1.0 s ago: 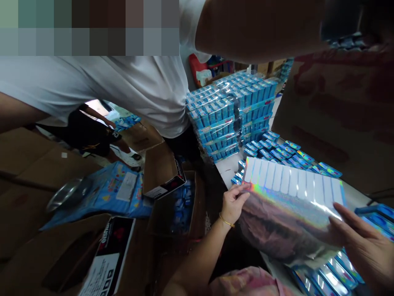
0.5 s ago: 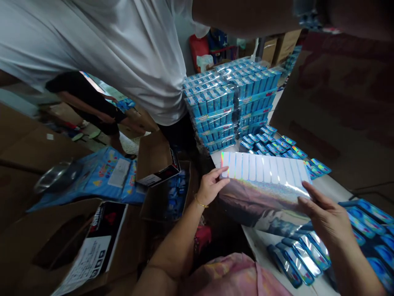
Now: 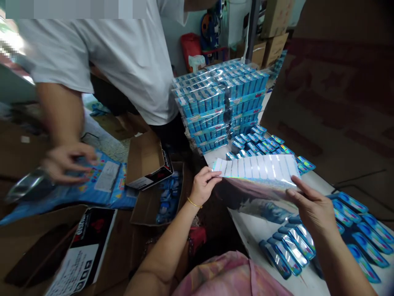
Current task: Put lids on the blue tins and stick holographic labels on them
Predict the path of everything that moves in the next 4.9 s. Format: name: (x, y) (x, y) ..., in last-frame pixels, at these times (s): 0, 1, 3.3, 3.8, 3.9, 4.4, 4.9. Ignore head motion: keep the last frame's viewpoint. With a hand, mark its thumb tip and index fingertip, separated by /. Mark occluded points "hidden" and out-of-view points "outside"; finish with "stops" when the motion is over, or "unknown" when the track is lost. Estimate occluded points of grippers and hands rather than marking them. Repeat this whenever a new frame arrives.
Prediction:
holographic label sheet: (257, 186) (332, 283) hidden (321, 229) (305, 233) (309, 240) (325, 255)
left hand: (221, 179)/(223, 174) (289, 212)/(285, 211) unknown
right hand: (288, 189)/(291, 177) outside unknown

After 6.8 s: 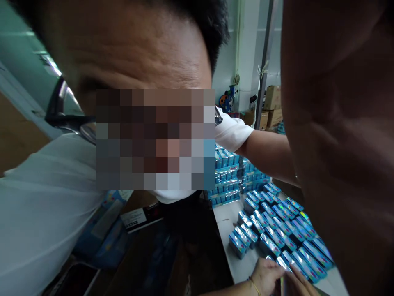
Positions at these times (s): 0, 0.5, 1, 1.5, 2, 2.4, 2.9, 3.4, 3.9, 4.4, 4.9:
holographic label sheet: (288, 286) (295, 295) outside outside outside outside outside outside outside outside outside

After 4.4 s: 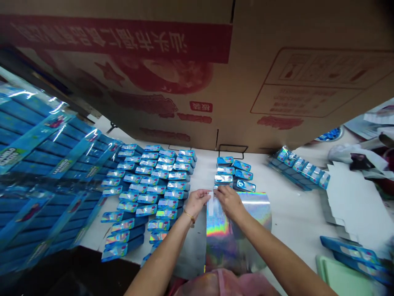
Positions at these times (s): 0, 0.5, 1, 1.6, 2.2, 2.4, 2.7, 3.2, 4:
holographic label sheet: (236, 232) (234, 223) (234, 223) (234, 223) (234, 223) (234, 230) (242, 245) (304, 273) (302, 278)
bunch of blue tins: hidden hidden hidden hidden hidden hidden (213, 271) (226, 260) (195, 246)
small holographic label: hidden (220, 186) (218, 167) (221, 161) (226, 159) stops
left hand: (213, 196)/(212, 193) (210, 185)/(209, 181) (215, 166)/(212, 162) (214, 160)/(213, 155) (206, 172)/(205, 171) (215, 193)/(209, 181) (223, 209)/(219, 206) (226, 254)/(221, 230) (205, 236)/(205, 218)
right hand: (217, 197)/(212, 192) (225, 183)/(225, 185) (226, 164)/(226, 166) (228, 157)/(226, 159) (256, 171)/(250, 167) (252, 195)/(250, 185) (226, 209)/(222, 204) (299, 229)/(299, 225) (313, 239)/(309, 234)

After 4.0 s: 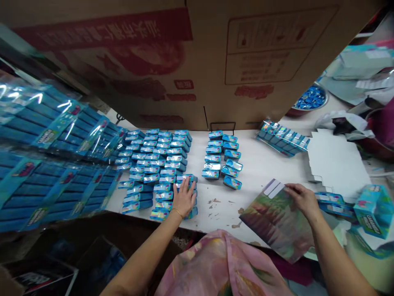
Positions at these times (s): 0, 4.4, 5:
holographic label sheet: (278, 220) hidden (218, 186)

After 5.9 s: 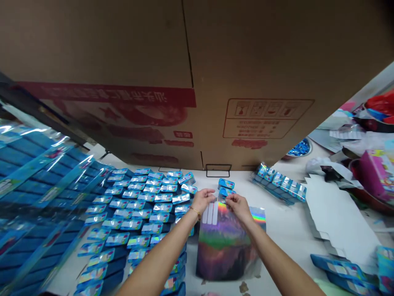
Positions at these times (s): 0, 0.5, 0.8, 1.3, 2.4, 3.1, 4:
small holographic label: (222, 198) (223, 183) (222, 182) (226, 182) stops
small holographic label: hidden hidden hidden hidden (222, 208) (221, 193) (229, 192)
left hand: (216, 197)/(215, 192) (217, 179)/(215, 173) (219, 178)/(216, 173) (220, 186)/(220, 184) (217, 203)/(216, 207) (218, 192)/(217, 188) (220, 207)/(220, 209)
right hand: (226, 199)/(227, 201) (230, 183)/(228, 185) (230, 184)/(228, 185) (233, 188)/(228, 185) (224, 211)/(221, 210) (227, 195)/(229, 200) (227, 208)/(224, 206)

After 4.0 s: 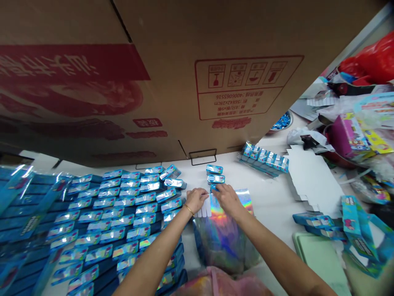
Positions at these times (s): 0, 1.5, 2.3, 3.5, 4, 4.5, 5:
holographic label sheet: (225, 232) (225, 232) (238, 252) (236, 259) stops
small holographic label: hidden hidden (238, 225) (228, 219) (219, 205) (221, 201) (223, 202)
left hand: (208, 195)/(209, 196) (209, 186)/(207, 180) (226, 216)/(224, 219) (214, 207)/(214, 204) (206, 197)/(209, 195) (213, 201)/(210, 194) (209, 202)/(209, 196)
right hand: (216, 195)/(213, 193) (224, 189)/(223, 188) (239, 221)/(232, 214) (231, 211)/(232, 212) (225, 204)/(227, 206) (227, 197)/(227, 200) (234, 205)/(226, 199)

